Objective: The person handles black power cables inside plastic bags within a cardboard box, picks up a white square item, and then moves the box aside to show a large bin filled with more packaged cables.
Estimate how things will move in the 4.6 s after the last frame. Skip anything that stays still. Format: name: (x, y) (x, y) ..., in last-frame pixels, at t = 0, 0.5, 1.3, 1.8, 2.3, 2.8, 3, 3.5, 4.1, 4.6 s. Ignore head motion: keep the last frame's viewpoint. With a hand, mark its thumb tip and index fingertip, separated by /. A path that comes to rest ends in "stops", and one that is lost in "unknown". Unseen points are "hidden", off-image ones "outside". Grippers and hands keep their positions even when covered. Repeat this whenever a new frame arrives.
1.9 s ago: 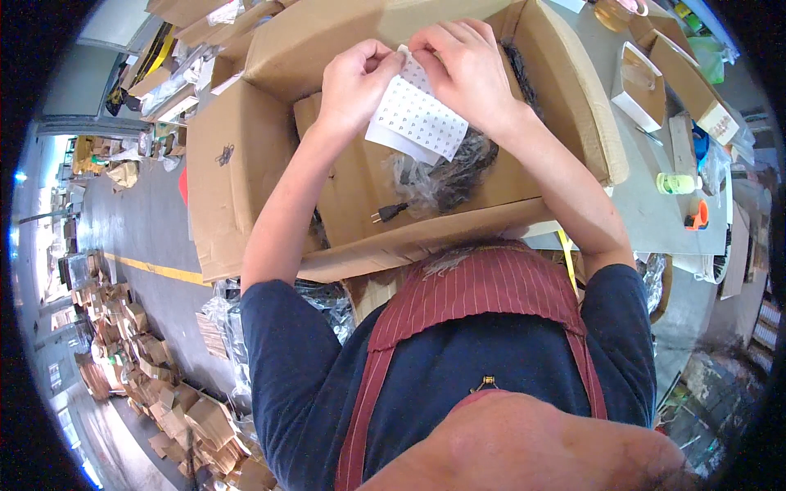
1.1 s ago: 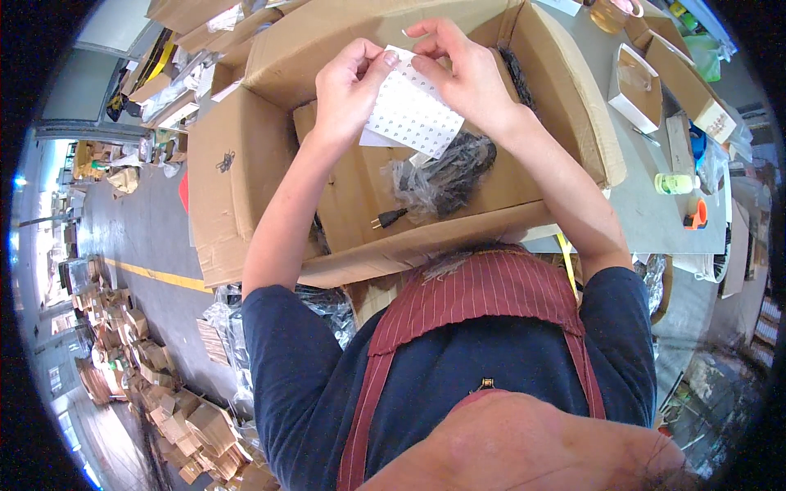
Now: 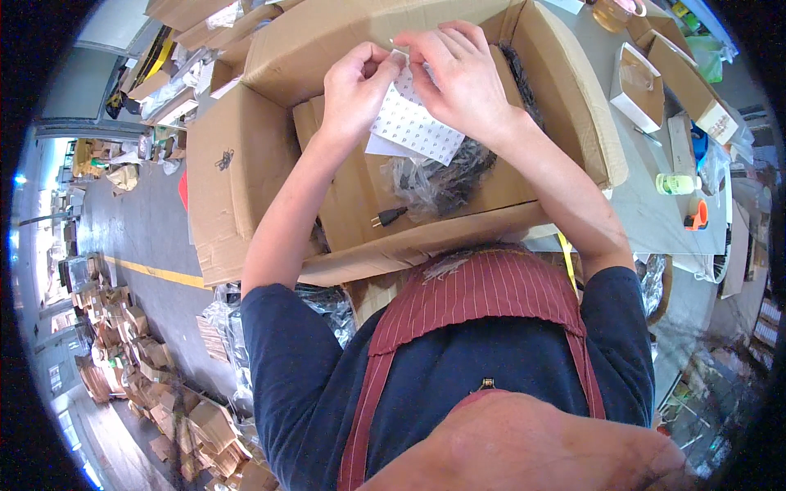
white sticker sheet: (413, 120) (400, 83) (419, 114) (417, 110) (411, 85) (389, 97) (380, 86) stops
black power cable in plastic bag: (442, 177) (442, 177) (442, 177) (442, 177) (442, 177) (442, 177) (442, 177) (443, 172) (442, 168) (428, 150)
left hand: (398, 59)/(395, 66) (368, 51)/(363, 52) (401, 65)/(400, 63) (395, 62)/(397, 60) (396, 73)/(386, 58) (412, 104)/(400, 90) (409, 100)/(399, 93) (428, 147)/(416, 125) (426, 133)/(416, 130) (403, 103)/(392, 103)
right hand: (420, 66)/(402, 43) (425, 60)/(411, 30) (424, 61)/(408, 35) (423, 55)/(401, 35) stops

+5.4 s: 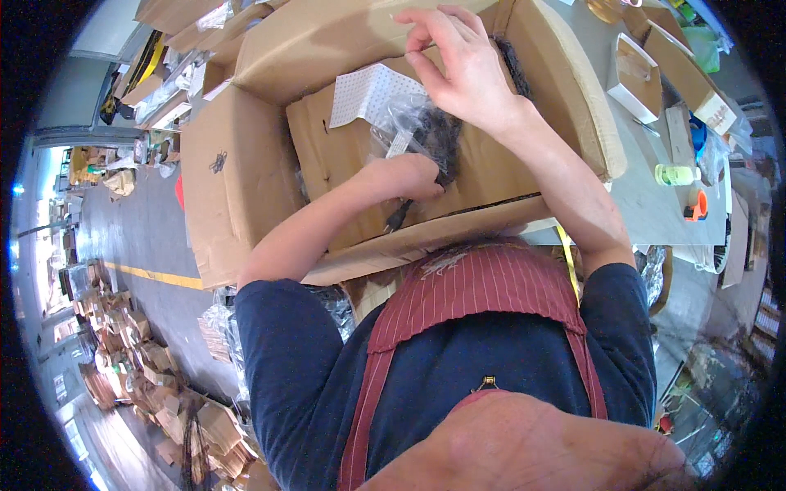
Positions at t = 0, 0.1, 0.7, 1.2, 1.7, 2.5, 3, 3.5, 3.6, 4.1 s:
black power cable in plastic bag: (419, 140) (417, 139) (420, 127) (413, 102) (420, 100) (413, 104) (423, 137) (402, 152) (390, 156) (376, 154)
left hand: (438, 192)/(413, 187) (437, 197)/(417, 180) (421, 162)/(421, 152) (408, 121)/(398, 132) (410, 133)/(408, 133) (405, 155)/(431, 140) (419, 83)/(417, 87) (411, 67)/(412, 65) (412, 72)/(410, 65) (423, 101)/(429, 90)
right hand: (429, 52)/(409, 20) (430, 51)/(412, 14) (444, 35)/(428, 2) (454, 22)/outside (456, 21)/outside (440, 34)/(423, 1) (472, 4)/outside (468, 2)/outside (468, 2)/outside (443, 23)/outside

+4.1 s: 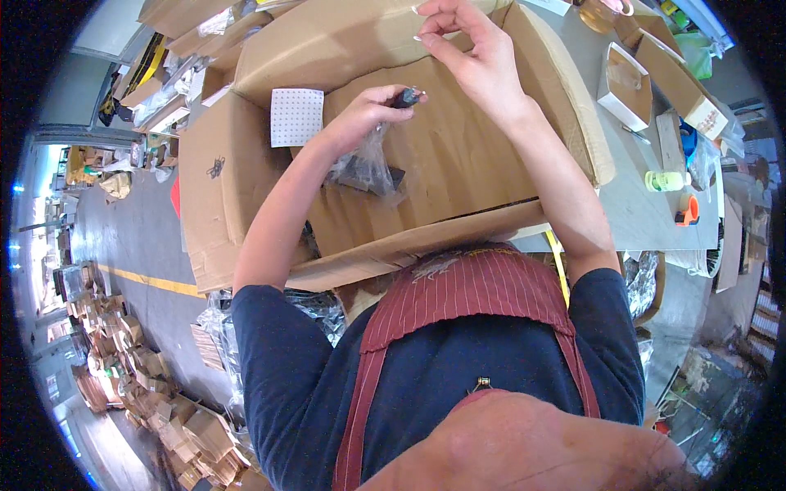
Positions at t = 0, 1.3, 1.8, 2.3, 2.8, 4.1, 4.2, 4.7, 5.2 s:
left hand: (414, 111)/(421, 101) (411, 98)/(389, 97) (404, 96)/(396, 84) (415, 102)/(399, 99) (413, 98)/(402, 87) (419, 143)/(426, 124) (424, 155)/(432, 139) (373, 173)/(399, 124) (415, 193)/(418, 138)
right hand: (433, 35)/(432, 11) (415, 75)/(403, 53) (411, 75)/(392, 54) (434, 62)/(423, 37) (461, 52)/(453, 20) (454, 51)/(438, 36) (456, 45)/(437, 31) (462, 35)/(443, 25) (462, 48)/(443, 33)

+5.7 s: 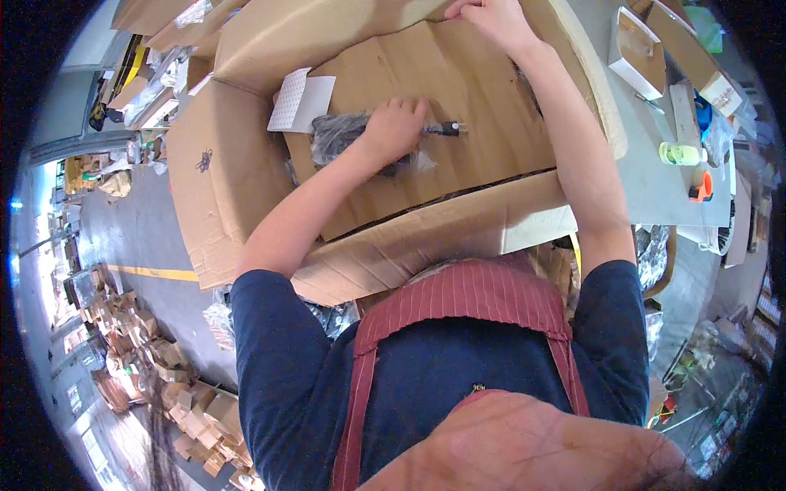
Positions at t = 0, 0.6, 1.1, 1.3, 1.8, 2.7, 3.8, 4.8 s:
black power cable in plastic bag: (366, 141) (333, 105) (183, 315) (185, 355) (259, 311) (267, 309) (269, 306) (268, 314)
left hand: (412, 131)/(419, 102) (306, 62)/(285, 36) (102, 327)/(104, 329) (128, 371)/(125, 372) (237, 312)/(224, 311) (245, 307)/(234, 315) (289, 403)/(290, 401) (261, 350)/(249, 356)
right hand: (469, 8)/outside outside (421, 3)/outside (407, 16)/outside (398, 27)/(377, 12) (380, 44)/(349, 25) (392, 19)/(372, 1) (401, 15)/outside

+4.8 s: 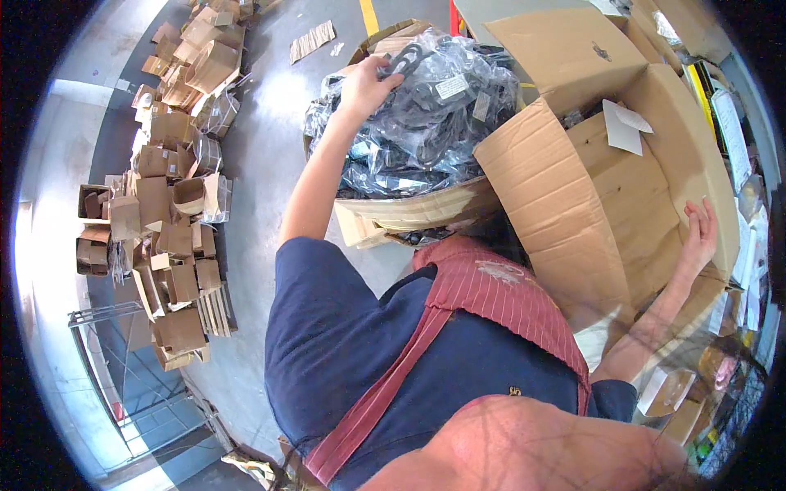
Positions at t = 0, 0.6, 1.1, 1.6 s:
black power cable in plastic bag: (424, 86) (361, 103) (336, 126) (327, 117)
left hand: (397, 79)/(380, 66) (303, 105)/(301, 102) (300, 120)/(301, 122) (326, 111)/(310, 118)

